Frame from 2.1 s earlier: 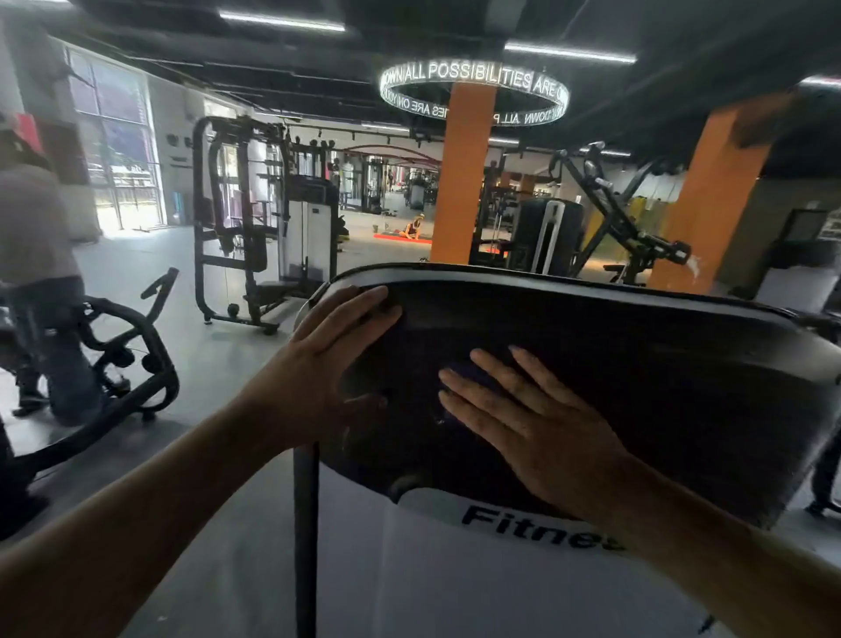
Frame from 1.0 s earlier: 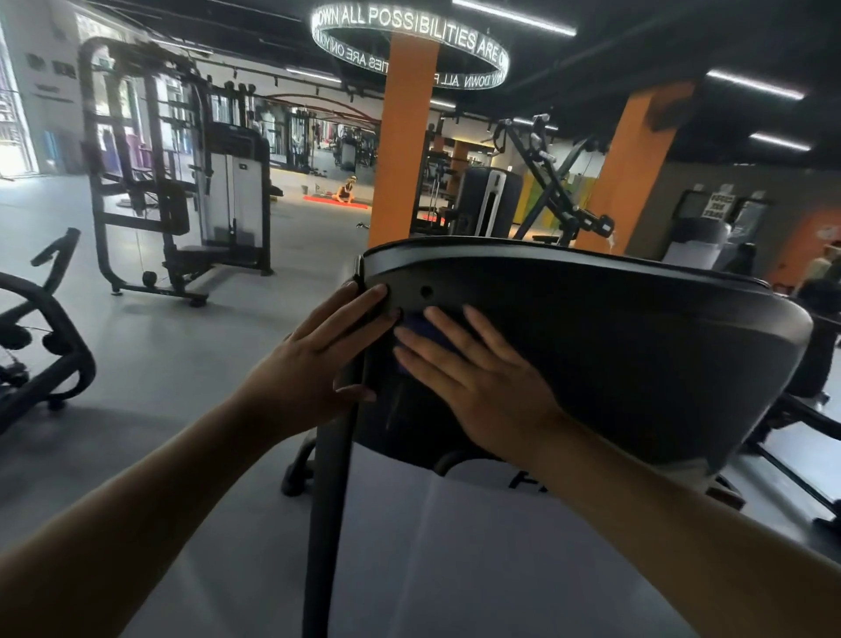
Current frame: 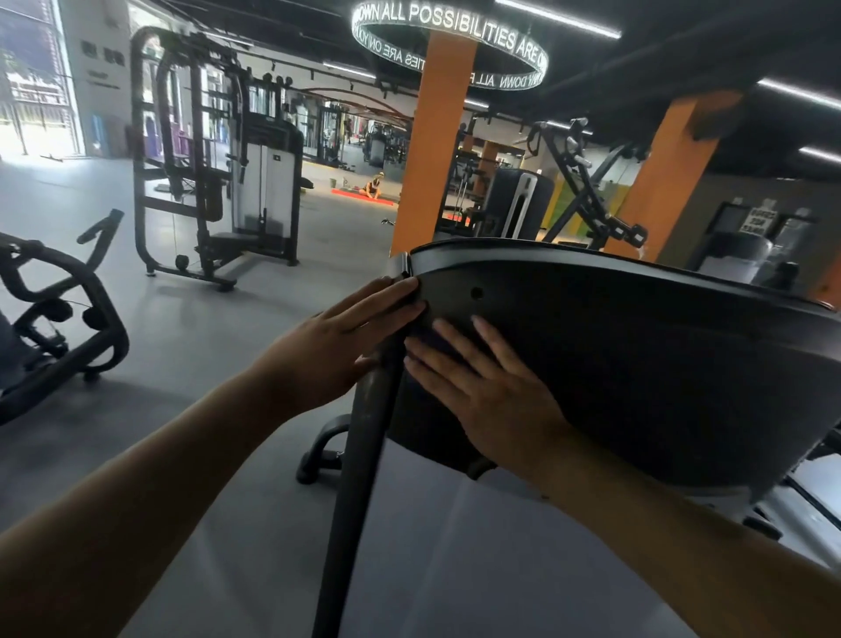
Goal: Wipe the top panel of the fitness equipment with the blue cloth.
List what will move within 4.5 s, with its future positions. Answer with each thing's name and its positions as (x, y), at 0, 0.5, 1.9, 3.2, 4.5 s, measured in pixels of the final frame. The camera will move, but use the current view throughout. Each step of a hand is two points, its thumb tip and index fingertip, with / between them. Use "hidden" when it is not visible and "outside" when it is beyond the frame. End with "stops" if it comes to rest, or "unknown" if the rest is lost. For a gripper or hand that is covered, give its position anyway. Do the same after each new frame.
blue cloth: (444, 350) (400, 375) (379, 425) (596, 383) (610, 410)
left hand: (385, 364)/(415, 294) (383, 327)/(410, 268) (394, 321)/(423, 266) (536, 406)/(535, 329) (573, 424)/(575, 340)
right hand: (455, 388)/(414, 346) (412, 417)/(378, 371) (398, 465)/(371, 438) (614, 428)/(578, 389) (636, 454)/(604, 420)

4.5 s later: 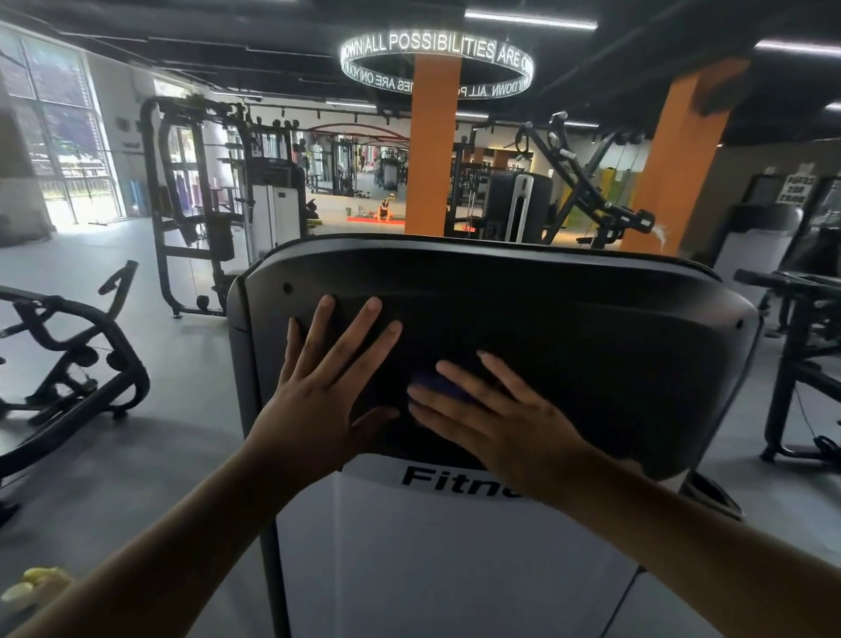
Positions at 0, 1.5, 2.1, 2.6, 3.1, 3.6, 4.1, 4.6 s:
blue cloth: (442, 388) (546, 385) (566, 299) (639, 307) (631, 376) (627, 402) (692, 413) (700, 464)
left hand: (394, 405)/(382, 322) (461, 414)/(460, 329) (493, 403)/(476, 315) (523, 392)/(509, 304) (573, 412)/(552, 317) (579, 425)/(563, 331) (577, 418)/(569, 331) (613, 433)/(635, 344)
right hand: (483, 432)/(418, 397) (527, 401)/(558, 360) (573, 332)/(585, 276) (624, 335)/(652, 290) (610, 401)/(628, 360) (616, 424)/(636, 386) (685, 429)/(714, 399) (706, 447)/(739, 434)

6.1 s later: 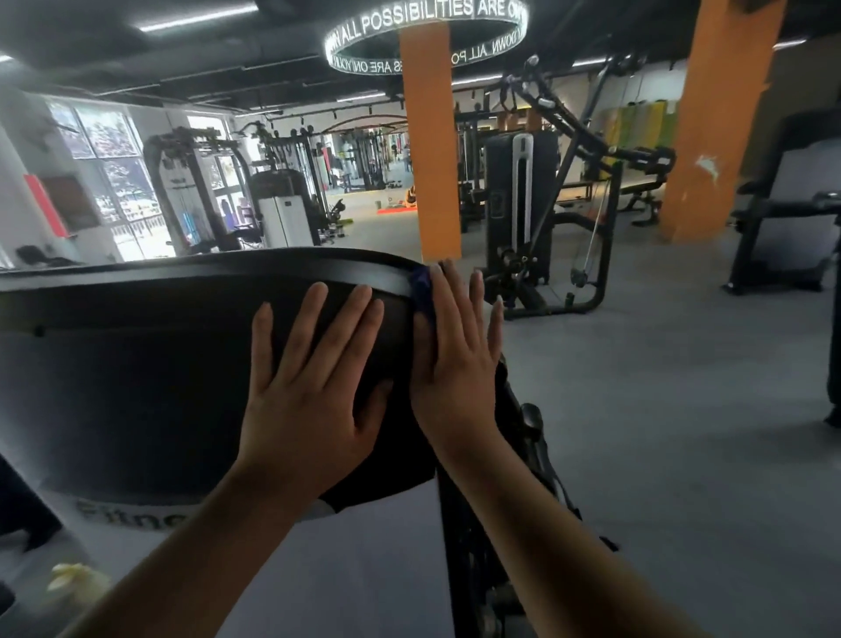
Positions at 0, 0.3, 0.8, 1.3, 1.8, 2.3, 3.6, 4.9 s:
blue cloth: (424, 292) (443, 311) (457, 276) (453, 272) (474, 304) (474, 329) (477, 384) (477, 415)
left hand: (377, 374)/(357, 301) (393, 366)/(373, 295) (442, 327)/(414, 282) (450, 322)/(425, 282) (451, 323)/(426, 282) (456, 329)/(438, 289) (455, 326)/(440, 287) (453, 337)/(438, 284)
right hand: (429, 318)/(442, 272) (436, 343)/(450, 298) (464, 281)/(445, 262) (462, 280)/(445, 263) (475, 321)/(468, 291) (476, 343)/(466, 314) (481, 388)/(464, 371) (473, 434)/(480, 393)

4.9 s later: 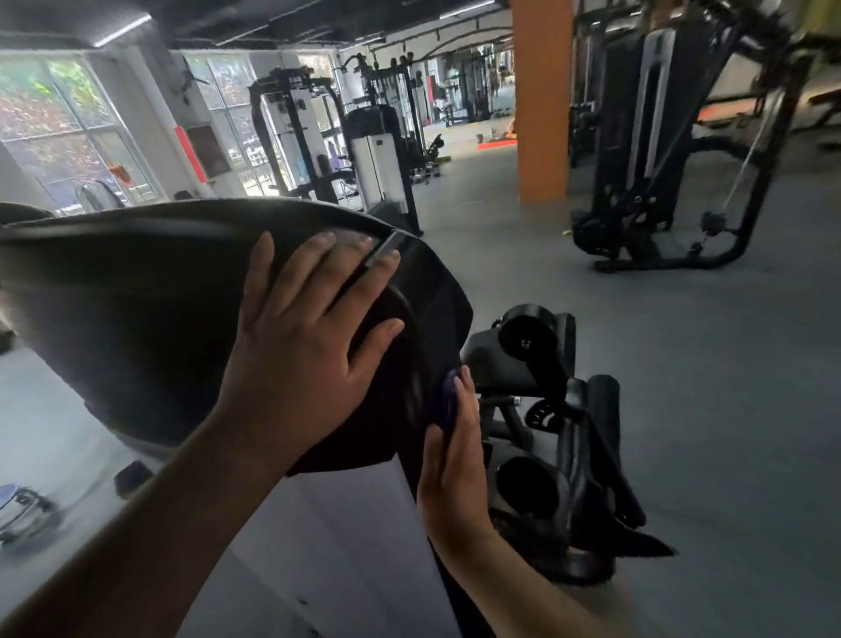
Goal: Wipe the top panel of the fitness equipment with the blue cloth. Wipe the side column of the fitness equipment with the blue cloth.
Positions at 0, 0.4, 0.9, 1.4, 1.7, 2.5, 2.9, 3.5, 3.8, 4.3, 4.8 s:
blue cloth: (448, 399) (440, 370) (449, 419) (463, 430) (471, 385) (476, 396) (495, 413) (521, 437) (510, 436) (519, 445) (497, 440)
left hand: (386, 311)/(372, 243) (367, 309)/(380, 241) (368, 313)/(374, 243) (409, 407)/(410, 325) (416, 425)/(413, 347) (473, 463)/(458, 394) (505, 492)/(472, 445) (524, 469)/(482, 452) stops
right hand: (439, 419)/(457, 373) (422, 393)/(455, 352) (430, 440)/(463, 401) (455, 441)/(470, 408) (476, 389)/(471, 373) (475, 412)/(456, 416) (487, 433)/(473, 435) (534, 446)/(513, 444) (522, 440)/(500, 448) (533, 448)/(502, 449) (510, 425)/(480, 452)

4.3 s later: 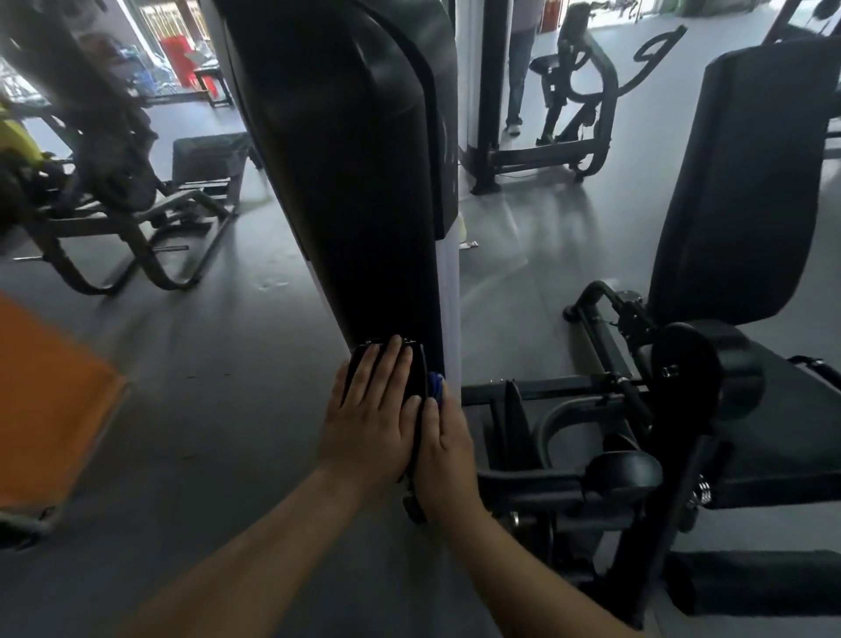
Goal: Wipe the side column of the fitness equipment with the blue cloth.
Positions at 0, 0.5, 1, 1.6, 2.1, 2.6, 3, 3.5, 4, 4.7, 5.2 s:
blue cloth: (435, 385) (430, 361) (432, 378) hidden hidden hidden hidden hidden (375, 380) (372, 370) (357, 368)
left hand: (408, 395)/(399, 349) (408, 400)/(397, 353) (402, 415)/(393, 362) (354, 426)/(345, 365) (302, 336)/(329, 307) (329, 306)/(348, 285) (324, 312)/(347, 286) (306, 337)/(327, 300) (361, 394)/(373, 358) (369, 387)/(364, 350) (361, 377)/(362, 349)
right hand: (430, 397)/(430, 373) (435, 360)/(424, 356) (423, 386)/(424, 362) (382, 378)/(388, 350) (343, 414)/(338, 388) (349, 418)/(356, 413) (356, 437)/(365, 434) (347, 400)/(335, 376) (389, 427)/(383, 371) (405, 406)/(390, 373) (395, 424)/(383, 379)

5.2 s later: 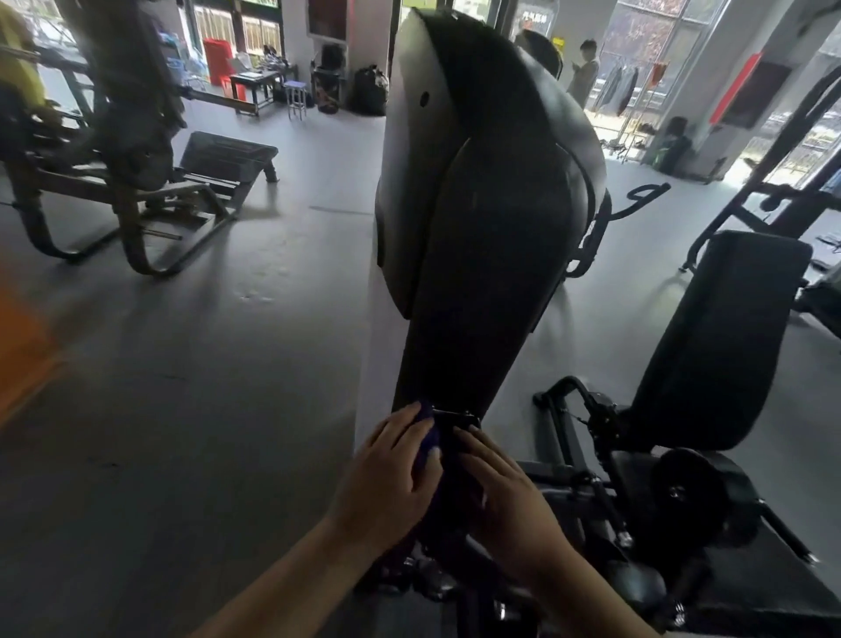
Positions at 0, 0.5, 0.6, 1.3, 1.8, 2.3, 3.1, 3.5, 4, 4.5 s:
blue cloth: (426, 431) (404, 417) (413, 419) (413, 395) (397, 403) (390, 401) (392, 408) (386, 425) (383, 434) (371, 462)
left hand: (434, 443)/(428, 413) (393, 440)/(402, 410) (401, 448)/(408, 414) (401, 444)/(402, 397) (404, 451)/(402, 409) (404, 444)/(394, 405) (412, 457)/(399, 418) (405, 464)/(390, 427) (407, 473)/(389, 436) (392, 478)/(375, 453)
right hand: (451, 496)/(446, 447) (442, 455)/(443, 429) (437, 456)/(442, 430) (429, 452)/(442, 425) (426, 454)/(439, 430) (396, 464)/(398, 442) (397, 459)/(396, 447) (398, 460)/(398, 450) stops

